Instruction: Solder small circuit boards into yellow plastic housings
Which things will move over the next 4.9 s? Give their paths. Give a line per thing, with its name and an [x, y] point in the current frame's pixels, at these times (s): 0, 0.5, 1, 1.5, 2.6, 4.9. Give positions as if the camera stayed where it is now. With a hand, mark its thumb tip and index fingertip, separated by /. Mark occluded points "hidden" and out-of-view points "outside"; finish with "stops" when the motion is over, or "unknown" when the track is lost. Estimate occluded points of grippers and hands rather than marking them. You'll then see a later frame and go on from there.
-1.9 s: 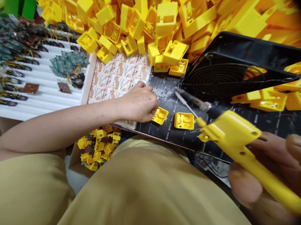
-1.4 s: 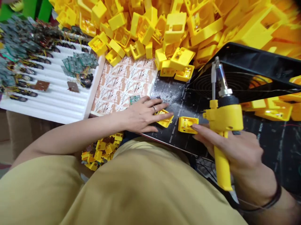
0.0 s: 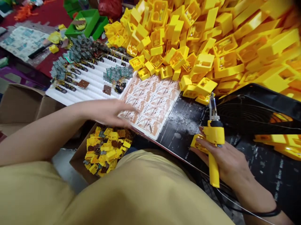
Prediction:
yellow soldering gun: [214, 136] [213, 134] [215, 130] [228, 136] [205, 127] [191, 106]
yellow plastic housing: [198, 144] [200, 142] [200, 139] [203, 142] hidden [213, 142]
yellow plastic housing: hidden [157, 75] [177, 117] [182, 131] [186, 133] hidden
yellow plastic housing: hidden hidden hidden [157, 111] [162, 117] [175, 125]
yellow plastic housing: hidden hidden hidden hidden [142, 103] [162, 117]
left hand: [132, 120]/[140, 110] [158, 83]/[159, 68] [173, 122]/[187, 118] [184, 138]/[184, 127] [163, 125]/[167, 109] [148, 78]/[150, 76]
right hand: [195, 148]/[196, 141] [195, 145]/[197, 139] [193, 146]/[199, 135] [202, 150]/[206, 140] [185, 143]/[189, 133] [166, 131]/[173, 118]

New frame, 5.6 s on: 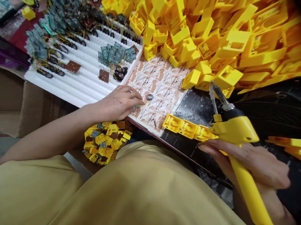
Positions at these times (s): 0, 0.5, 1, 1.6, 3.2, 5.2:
yellow soldering gun: [235, 133] [228, 140] [220, 147] [226, 148] [257, 136] hidden
yellow plastic housing: [172, 123] [173, 122] [174, 123] [174, 123] [181, 129] [184, 128]
green circuit board with wired speaker: [137, 105] hidden hidden hidden [173, 120] hidden
left hand: [136, 107]/[143, 105] [164, 118]/[163, 121] [167, 115]/[165, 117] [168, 115]/[164, 116] [176, 117]/[173, 118] [174, 126]/[170, 126]

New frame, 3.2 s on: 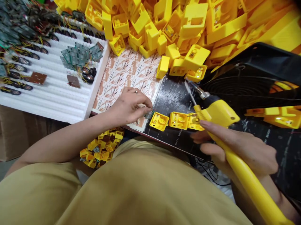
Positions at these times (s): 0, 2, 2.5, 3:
yellow soldering gun: [219, 116] hidden [192, 111] [213, 105]
yellow plastic housing: [179, 121] [179, 121] [175, 120] [169, 118]
green circuit board with wired speaker: [148, 114] hidden [140, 117] [140, 117]
green circuit board with wired speaker: hidden [93, 53] [88, 49] [141, 71]
left hand: [152, 110]/[151, 112] [153, 120]/[151, 121] [97, 49]/[88, 46] [137, 68]/[141, 74]

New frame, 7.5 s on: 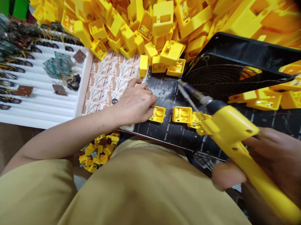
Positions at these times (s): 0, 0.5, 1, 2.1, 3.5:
yellow soldering gun: hidden [203, 110] [177, 109] [189, 102] [150, 94]
yellow plastic housing: [198, 120] hidden hidden [175, 116] hidden
yellow plastic housing: [182, 114] [181, 114] [162, 117] [159, 115] hidden
yellow plastic housing: hidden hidden hidden [133, 104] [141, 111]
brown circuit board with wired speaker: [79, 56] [79, 56] [79, 56] [79, 56] [76, 41]
left hand: [151, 107]/[147, 109] [154, 126]/[161, 107] [106, 119]/[113, 107] [141, 109]/[125, 102] [75, 39]/[81, 27]

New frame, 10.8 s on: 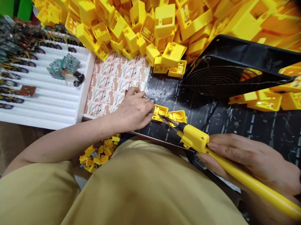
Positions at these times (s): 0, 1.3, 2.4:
yellow soldering gun: [196, 139] [204, 132] [200, 137]
right hand: [200, 152]/[204, 152] [213, 145]/[216, 144] [207, 150]/[210, 140]

